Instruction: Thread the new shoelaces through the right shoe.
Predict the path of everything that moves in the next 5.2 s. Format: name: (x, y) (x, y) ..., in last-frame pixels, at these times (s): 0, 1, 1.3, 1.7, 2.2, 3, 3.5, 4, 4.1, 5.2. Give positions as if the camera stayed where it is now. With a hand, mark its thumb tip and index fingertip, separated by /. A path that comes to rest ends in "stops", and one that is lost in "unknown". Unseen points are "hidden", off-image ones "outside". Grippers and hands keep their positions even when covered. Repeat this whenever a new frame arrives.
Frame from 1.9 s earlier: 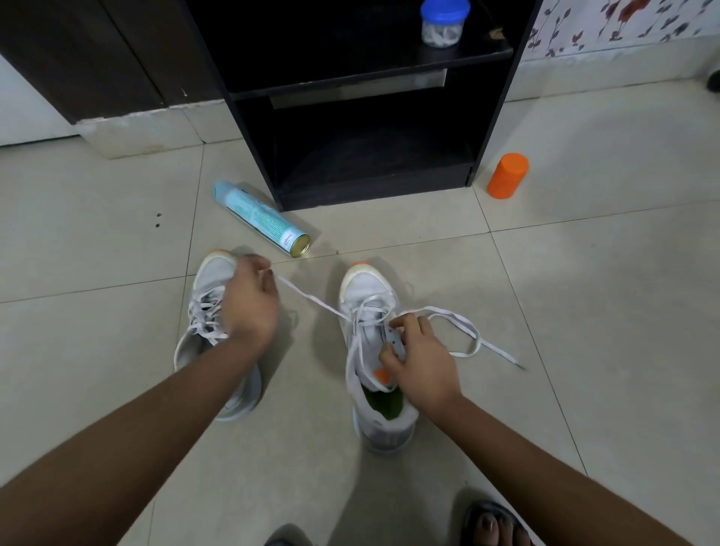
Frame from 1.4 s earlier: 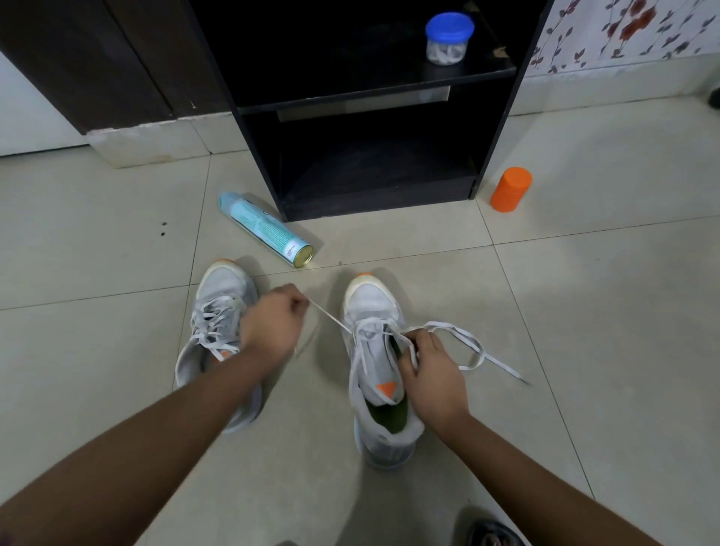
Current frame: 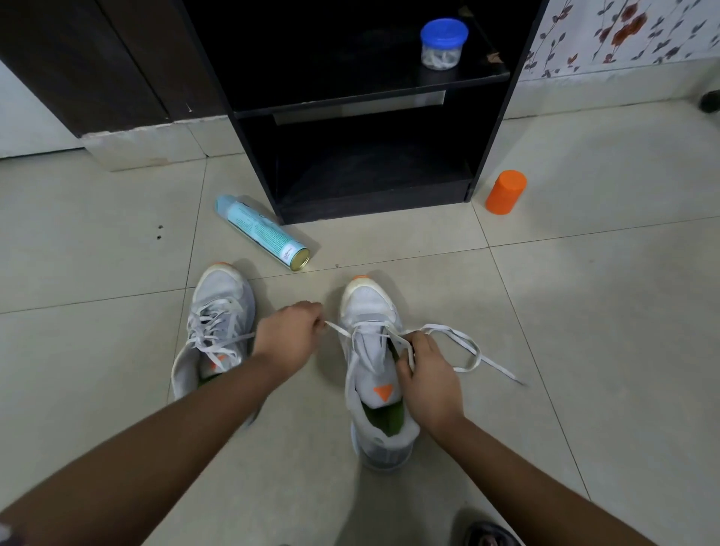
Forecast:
left hand: (318, 317)/(316, 320) (333, 330)/(328, 338) (350, 329)/(352, 332) (338, 318)/(350, 314) (358, 321)/(357, 334) (357, 305)/(360, 319) (368, 324)/(375, 314) (359, 331)/(361, 304) (368, 334)/(371, 323) (375, 342)/(370, 352)
right hand: (400, 349)/(399, 344) (400, 337)/(395, 352) (398, 333)/(388, 336) (411, 315)/(414, 341) (367, 323)/(376, 328) (390, 311)/(397, 333) (381, 325)/(384, 341) (384, 333)/(386, 323) (375, 335)/(379, 328) (399, 348)/(390, 344)

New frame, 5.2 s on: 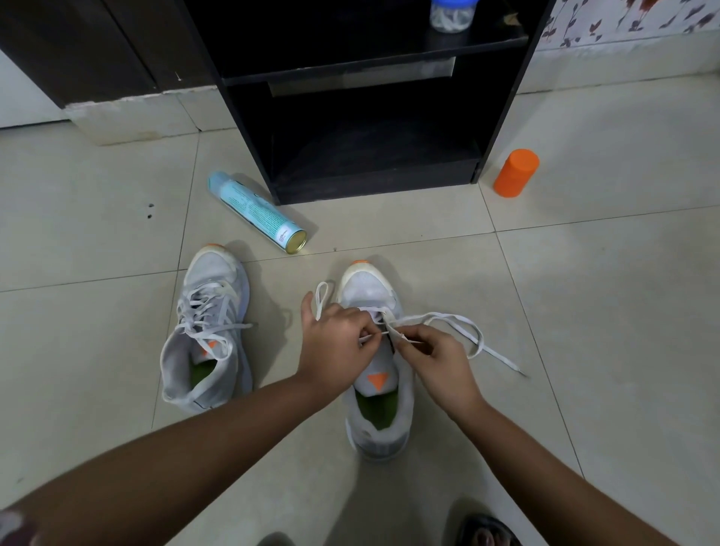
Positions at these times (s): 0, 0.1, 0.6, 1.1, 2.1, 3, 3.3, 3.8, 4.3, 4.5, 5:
white sneaker with orange logo: (378, 364) (379, 364) (377, 366) (375, 362) (375, 360) (366, 354) (370, 359) (372, 361) (377, 384) stops
white shoelace: (380, 325) (381, 326) (376, 329) (375, 323) (371, 316) (377, 317) (381, 314) (395, 311) (405, 315) (413, 311) (403, 313)
left hand: (372, 331)/(367, 342) (373, 330)/(369, 340) (373, 333)/(374, 317) (359, 333)/(342, 339) (345, 340)/(334, 351) (346, 316)/(331, 322) (365, 316)/(373, 297) (370, 311)/(389, 313) (406, 300)/(412, 319) (401, 312)/(398, 337) (393, 317)/(388, 343)
right hand: (397, 338)/(388, 333) (396, 337)/(388, 332) (407, 326)/(397, 328) (397, 336)/(412, 354) (410, 322)/(413, 338) (432, 310)/(438, 334) (410, 291)/(398, 299) (456, 264)/(441, 264) (408, 287)/(390, 287) (444, 265)/(437, 275) (421, 282)/(406, 286)

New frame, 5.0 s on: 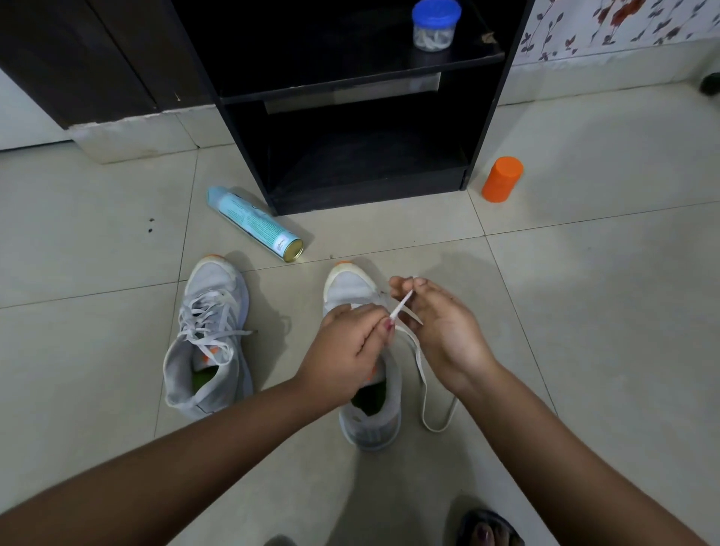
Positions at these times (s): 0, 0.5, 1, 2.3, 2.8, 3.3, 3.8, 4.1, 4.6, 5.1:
white sneaker with orange logo: (374, 381) (374, 381) (363, 355) (347, 359) (346, 343) (359, 355) stops
white shoelace: (397, 312) (397, 323) (374, 325) (348, 323) (351, 321) (357, 322) stops
left hand: (387, 316)/(384, 341) (385, 332)/(383, 353) (346, 326)/(339, 316) (329, 336)/(337, 333) (310, 323)/(318, 324) (242, 302)/(256, 299) (274, 293)/(284, 299) (324, 318)/(329, 311) (323, 316)/(327, 308) (300, 311)/(296, 306)
right hand: (413, 283)/(398, 286) (413, 296)/(400, 295) (425, 290)/(416, 284) (348, 323)/(351, 329) (347, 364)/(335, 372) (386, 362)/(397, 348) stops

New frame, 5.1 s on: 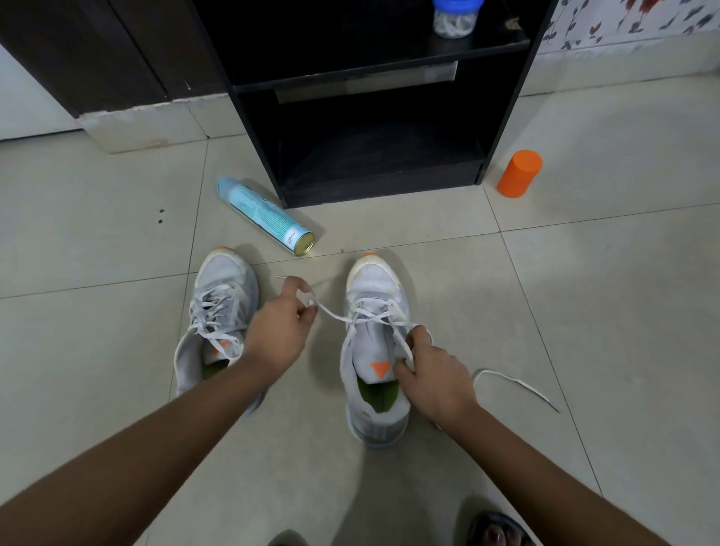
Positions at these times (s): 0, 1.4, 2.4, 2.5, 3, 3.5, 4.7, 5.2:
left hand: (310, 306)/(307, 301) (363, 306)/(358, 318) (297, 309)/(295, 308) (318, 318)/(315, 296) (344, 314)/(353, 302) (375, 330)/(377, 331) (339, 332)/(331, 335) (339, 332)/(332, 337)
right hand: (395, 356)/(407, 345) (371, 309)/(375, 314) (430, 314)/(420, 327) (406, 328)/(395, 338) (401, 320)/(393, 314) (390, 345)/(392, 327) (513, 299)/(511, 298) (436, 308)/(425, 317)

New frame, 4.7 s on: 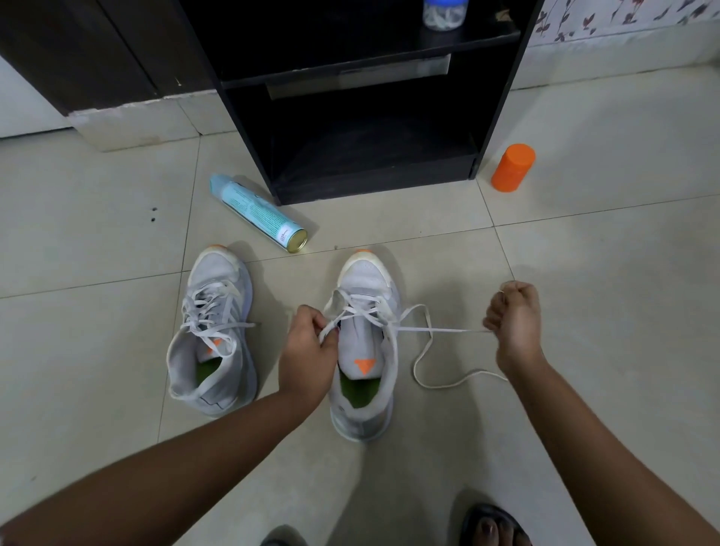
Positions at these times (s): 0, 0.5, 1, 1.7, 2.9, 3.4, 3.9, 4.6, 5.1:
white shoelace: (377, 319) (369, 315) (371, 320) (381, 319) (384, 321) (345, 320) (338, 318) (357, 317) (359, 313)
left hand: (332, 329)/(324, 332) (332, 328)/(324, 334) (324, 326)/(316, 333) (341, 328)/(342, 312) (351, 326)/(343, 311) (320, 328)/(330, 325) (321, 329)/(331, 326) (258, 295)/(268, 295) (325, 319)/(330, 326)
right hand: (505, 294)/(502, 293) (428, 303)/(416, 312) (498, 306)/(507, 311) (484, 360)/(479, 347) (421, 300)/(409, 291) (353, 323)/(349, 314) (342, 320)/(341, 315) (393, 367)/(404, 359) (386, 353)/(394, 344)

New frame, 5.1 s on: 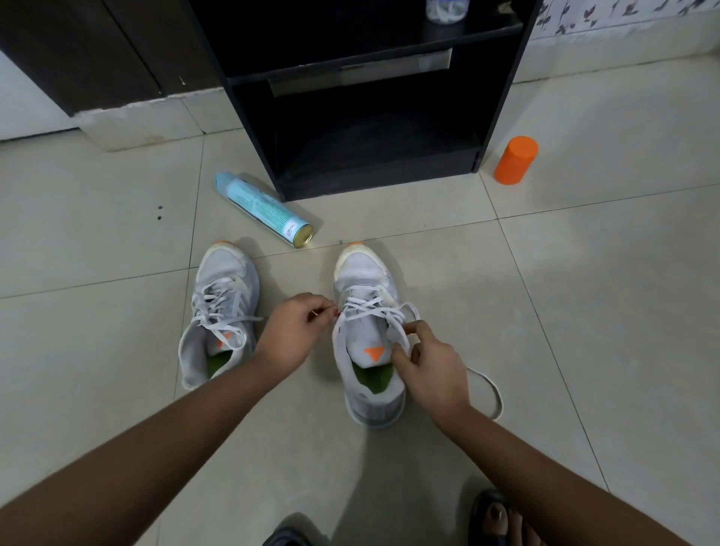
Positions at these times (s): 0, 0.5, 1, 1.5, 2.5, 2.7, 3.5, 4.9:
left hand: (333, 311)/(339, 318) (341, 314)/(345, 317) (333, 316)/(343, 297) (333, 326)/(347, 327) (358, 297)/(369, 314) (357, 299)/(356, 287) (327, 288)/(331, 275) (380, 324)/(380, 323)
right hand: (394, 344)/(401, 335) (395, 345)/(402, 335) (395, 347)/(401, 333) (399, 319)/(385, 317) (393, 287)/(381, 255) (374, 311)/(361, 271) (407, 298)/(403, 313) (394, 335)/(404, 324)

